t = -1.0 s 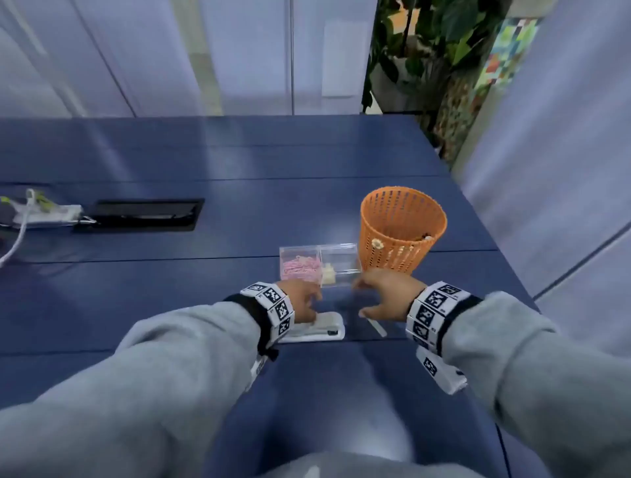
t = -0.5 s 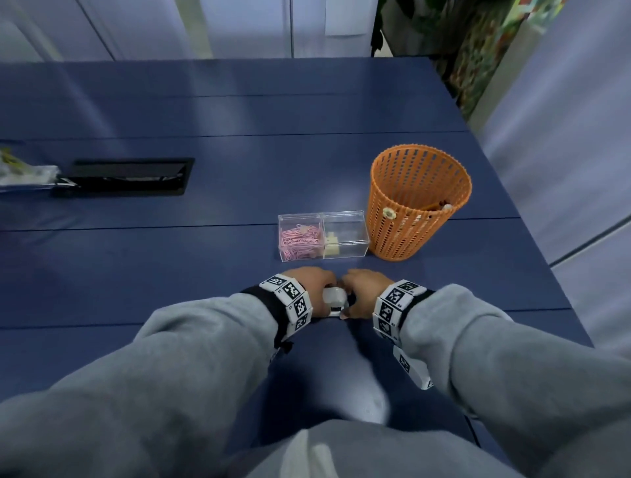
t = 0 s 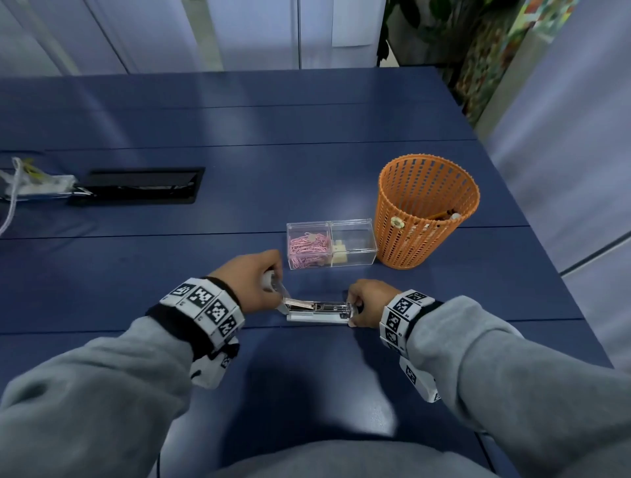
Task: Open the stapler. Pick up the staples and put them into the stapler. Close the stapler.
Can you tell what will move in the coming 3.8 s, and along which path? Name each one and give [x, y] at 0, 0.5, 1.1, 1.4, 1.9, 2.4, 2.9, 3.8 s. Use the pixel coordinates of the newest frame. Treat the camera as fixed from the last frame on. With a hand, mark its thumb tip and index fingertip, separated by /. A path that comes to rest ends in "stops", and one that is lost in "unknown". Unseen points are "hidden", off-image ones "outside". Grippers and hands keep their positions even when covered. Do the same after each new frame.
strip of staples: [390, 309] [390, 309] [390, 309] [389, 305] [371, 290] [346, 297] [325, 306] hidden
left hand: [276, 296]/[278, 281] [245, 315]/[248, 307] [299, 315]/[316, 297] [300, 317]/[311, 302] [300, 318]/[309, 303] [299, 316]/[310, 301] [285, 320]/[291, 299] [305, 300]/[308, 279]
right hand: [349, 322]/[350, 307] [350, 321]/[350, 306] [395, 302]/[401, 288] [387, 319]/[401, 306] [370, 293]/[366, 287] [342, 297]/[341, 288] [334, 307]/[333, 300] [343, 315]/[346, 306]

